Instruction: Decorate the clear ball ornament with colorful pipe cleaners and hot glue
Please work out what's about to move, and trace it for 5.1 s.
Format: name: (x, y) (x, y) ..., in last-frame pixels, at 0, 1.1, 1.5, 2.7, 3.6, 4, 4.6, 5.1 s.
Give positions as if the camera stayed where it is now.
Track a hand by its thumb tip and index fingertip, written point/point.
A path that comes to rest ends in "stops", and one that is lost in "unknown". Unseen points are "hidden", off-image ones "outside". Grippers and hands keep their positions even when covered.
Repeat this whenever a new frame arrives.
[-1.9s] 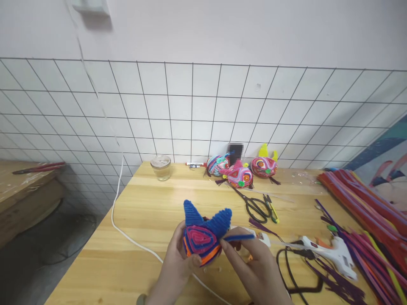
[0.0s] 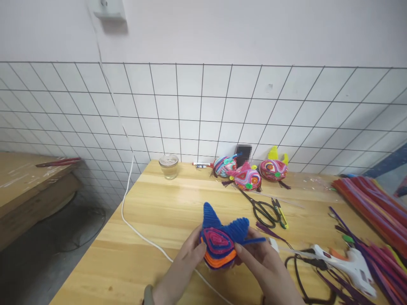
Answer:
ball ornament with blue pipe cleaner ears: (219, 244) (218, 248) (215, 248) (206, 240) (192, 228) stops
blue pipe cleaner: (254, 241) (256, 250) (250, 255) (235, 246) (214, 218) (215, 218) (220, 221) (222, 221)
black scissors: (260, 209) (260, 209) (260, 209) (260, 209) (275, 213) (237, 259) (227, 257) (227, 265)
left hand: (205, 243)/(212, 222) (214, 265)/(220, 226) (220, 264)/(210, 216) (214, 245)/(199, 213) (196, 225)/(185, 207) (198, 227)/(190, 211) (200, 229)/(191, 211) (201, 230)/(186, 211)
right hand: (235, 241)/(231, 228) (233, 250)/(229, 249) (231, 254)/(224, 242) (240, 244)/(232, 234) (268, 218)/(268, 205) (241, 279)/(233, 251) (230, 261)/(227, 243) (233, 269)/(226, 262)

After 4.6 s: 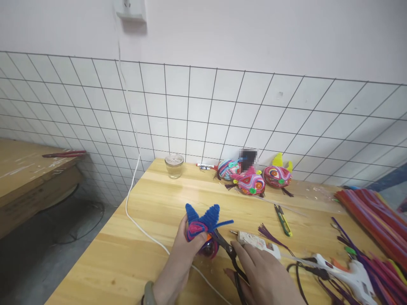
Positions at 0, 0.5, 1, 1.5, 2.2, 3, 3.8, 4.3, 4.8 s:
ball ornament with blue pipe cleaner ears: (202, 231) (200, 230) (200, 231) (200, 230) (203, 232) (195, 227) (194, 227) (197, 227) (204, 229)
blue pipe cleaner: (225, 223) (227, 223) (226, 222) (227, 223) (230, 225) (229, 210) stops
black scissors: (233, 258) (232, 266) (230, 266) (229, 269) (228, 267) (234, 252) (226, 254) stops
left hand: (207, 229)/(196, 211) (207, 230)/(191, 210) (207, 230)/(196, 213) (208, 231)/(193, 211) (213, 235)/(200, 214) (204, 226)/(190, 209) (206, 231)/(186, 206) (208, 230)/(188, 205) (198, 226)/(192, 206)
right hand: (235, 263)/(232, 245) (236, 271)/(230, 263) (234, 269)/(228, 266) (231, 271)/(226, 272) (237, 265)/(229, 271) (226, 249)/(225, 248) (209, 231)/(209, 229) (213, 228)/(212, 229) (215, 224)/(214, 221)

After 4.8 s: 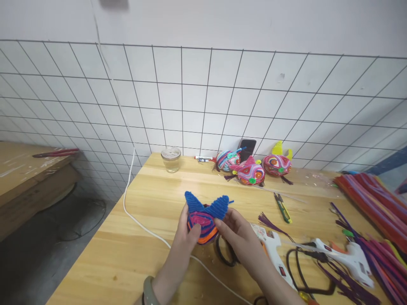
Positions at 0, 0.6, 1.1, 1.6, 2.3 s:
ball ornament with blue pipe cleaner ears: (203, 223) (212, 223) (211, 224) (214, 228) (211, 229)
left hand: (197, 220)/(191, 200) (210, 228)/(202, 202) (213, 231)/(200, 204) (192, 214)/(206, 204) (201, 218)/(210, 211)
right hand: (215, 218)/(213, 214) (223, 215)/(219, 216) (224, 217)/(219, 219) (229, 214)/(223, 224) (230, 223)/(218, 218)

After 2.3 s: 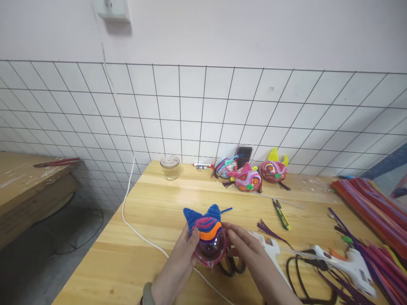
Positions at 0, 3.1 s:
ball ornament with blue pipe cleaner ears: (209, 236) (198, 229)
left hand: (198, 225)/(208, 218) (182, 219)/(200, 216)
right hand: (227, 230)/(216, 225) (226, 266)/(219, 262)

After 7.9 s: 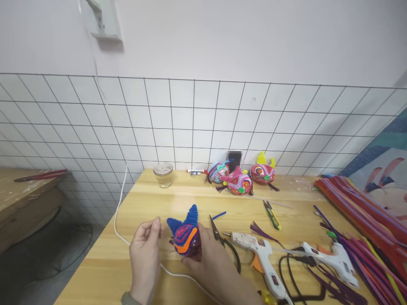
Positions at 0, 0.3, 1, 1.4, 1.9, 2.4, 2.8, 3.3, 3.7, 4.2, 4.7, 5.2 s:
ball ornament with blue pipe cleaner ears: (187, 238) (187, 232) (183, 226) (183, 226) (183, 226) (183, 226) (182, 228) (195, 221) (201, 231) (188, 229) (185, 225) (181, 221)
left hand: (161, 219)/(159, 225) (164, 221)/(163, 222) (198, 239)/(193, 247) (213, 264)/(203, 272) (216, 299)/(203, 285) (208, 288)/(201, 281) (170, 220)/(172, 226) (190, 237)/(183, 213) (204, 250)/(193, 216) (199, 238)/(185, 216) (195, 233)/(181, 215) (180, 224)/(181, 218)
right hand: (190, 259)/(192, 229) (196, 251)/(196, 224) (205, 264)/(197, 242) (205, 285)/(197, 269) (204, 304)/(209, 303) unknown

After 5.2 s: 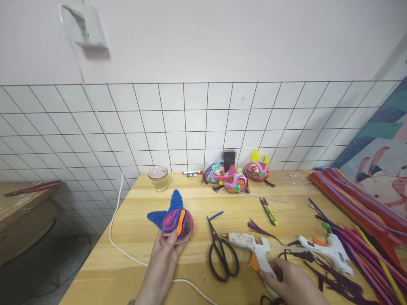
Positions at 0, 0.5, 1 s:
ball ornament with blue pipe cleaner ears: (176, 224) (176, 224) (186, 233)
white hot glue gun with orange trigger: (254, 246) (258, 247) (245, 227)
left hand: (174, 227)/(177, 221) (174, 230)/(177, 221) (186, 248)/(183, 224)
right hand: (262, 267)/(274, 281) (263, 268)/(274, 282) (246, 244)/(256, 250)

